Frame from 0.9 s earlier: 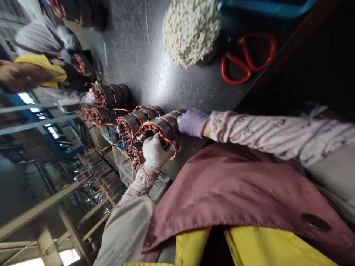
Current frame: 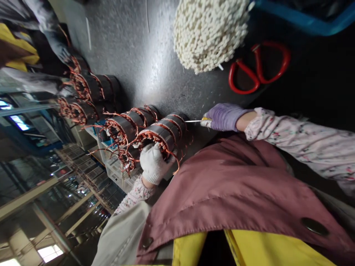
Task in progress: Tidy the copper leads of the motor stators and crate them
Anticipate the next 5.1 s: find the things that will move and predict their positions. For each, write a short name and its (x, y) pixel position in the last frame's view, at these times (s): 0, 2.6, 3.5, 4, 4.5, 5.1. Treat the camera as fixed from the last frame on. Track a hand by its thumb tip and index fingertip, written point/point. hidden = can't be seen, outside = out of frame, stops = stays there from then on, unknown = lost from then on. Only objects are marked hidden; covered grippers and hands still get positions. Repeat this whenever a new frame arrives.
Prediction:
yellow-handled screwdriver: (204, 120) (202, 115) (223, 125) (212, 108) (214, 115) (178, 126)
large copper-wound stator: (163, 137) (120, 132) stops
large copper-wound stator: hidden (126, 66) (171, 119) (165, 118) (169, 118) (165, 116)
left hand: (171, 151)/(162, 148) (106, 64)/(107, 76) (153, 114)/(167, 85) (178, 135)/(166, 112) (178, 137)/(172, 127) (171, 138)/(165, 130)
right hand: (202, 123)/(208, 121) (196, 116)/(199, 120) (223, 129)/(213, 118) (210, 114)/(203, 103) (215, 121)/(212, 113) (180, 130)/(186, 135)

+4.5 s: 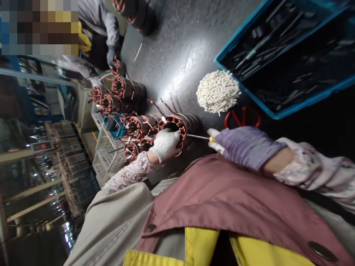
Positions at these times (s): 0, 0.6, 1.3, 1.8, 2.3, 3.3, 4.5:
yellow-handled screwdriver: (211, 139) (184, 138) (201, 145) (199, 145) (202, 141) (208, 132) (192, 129)
left hand: (181, 146)/(178, 137) (175, 145)/(172, 138) (175, 143)/(166, 135) (175, 143)/(167, 133) (177, 140)/(167, 130) (178, 143)/(167, 136) (173, 142)/(165, 134)
right hand: (210, 143)/(210, 137) (185, 142)/(187, 146) (198, 147)/(200, 144) (198, 149)/(200, 147) (191, 137)/(189, 135) (206, 134)/(210, 136) (191, 132)/(193, 131)

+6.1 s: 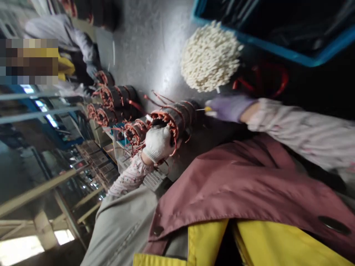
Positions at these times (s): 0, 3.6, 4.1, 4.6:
yellow-handled screwdriver: (207, 109) (208, 96) stops
large copper-wound stator: (172, 123) (156, 98) stops
small copper-wound stator: hidden (153, 162) (153, 162) (160, 156)
bunch of dark insulating sleeves: hidden hidden (271, 83) (195, 164)
left hand: (178, 140)/(169, 132) (159, 163)/(147, 155) (160, 167)/(149, 155) (168, 164)/(161, 151)

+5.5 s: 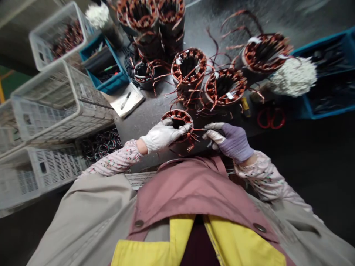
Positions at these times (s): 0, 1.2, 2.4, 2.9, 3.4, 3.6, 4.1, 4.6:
small copper-wound stator: (178, 129) (178, 129) (184, 127) (181, 127) (185, 129) (186, 128) (183, 128) (183, 128)
bunch of dark insulating sleeves: (214, 134) (194, 141) hidden hidden (203, 136) (199, 139) (194, 135) (194, 137)
left hand: (176, 137)/(189, 127) (176, 144)/(185, 121) (169, 150)/(169, 125) (172, 150)/(173, 125) (170, 149)/(167, 121) (171, 149)/(170, 122) (170, 149)/(171, 125) (170, 151)/(171, 126)
right hand: (204, 129)/(202, 126) (190, 138)/(187, 137) (191, 136)/(186, 138) (190, 137)/(189, 140) (202, 134)/(199, 130) (197, 139)/(193, 135) (194, 137)/(188, 133) (192, 138)/(188, 135)

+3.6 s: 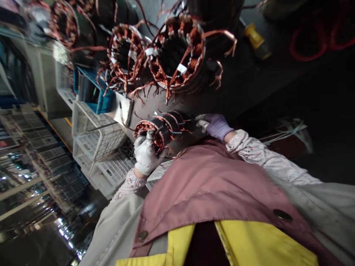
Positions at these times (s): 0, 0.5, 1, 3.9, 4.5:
small copper-wound stator: (160, 130) (159, 131) (159, 130) (115, 130) (115, 130)
medium copper-wound stator: (127, 54) (127, 54) (127, 54) (141, 81) (152, 106)
bunch of dark insulating sleeves: (201, 121) (194, 119) (195, 121) hidden (180, 143)
left hand: (165, 148)/(148, 126) (165, 148)/(152, 127) (166, 150)/(153, 128) (145, 105)/(146, 95) (158, 123)/(158, 109)
right hand: (198, 122)/(193, 119) (193, 121)/(188, 118) (192, 124)/(188, 121) (182, 104)/(181, 101) (167, 142)/(170, 136)

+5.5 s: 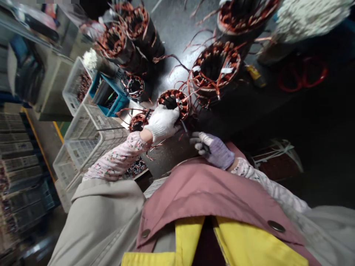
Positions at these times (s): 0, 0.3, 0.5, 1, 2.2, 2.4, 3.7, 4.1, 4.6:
bunch of dark insulating sleeves: (203, 146) (199, 136) (197, 137) (195, 135) (206, 137) (202, 129) (202, 130) (202, 128) (200, 124)
right hand: (191, 133)/(188, 138) (192, 133)/(190, 132) (189, 135)/(191, 137) (188, 133)/(191, 136) (199, 133)/(197, 132) (198, 130)/(194, 127) (196, 127)/(193, 128) (196, 124)/(194, 126) (197, 123)/(196, 122)

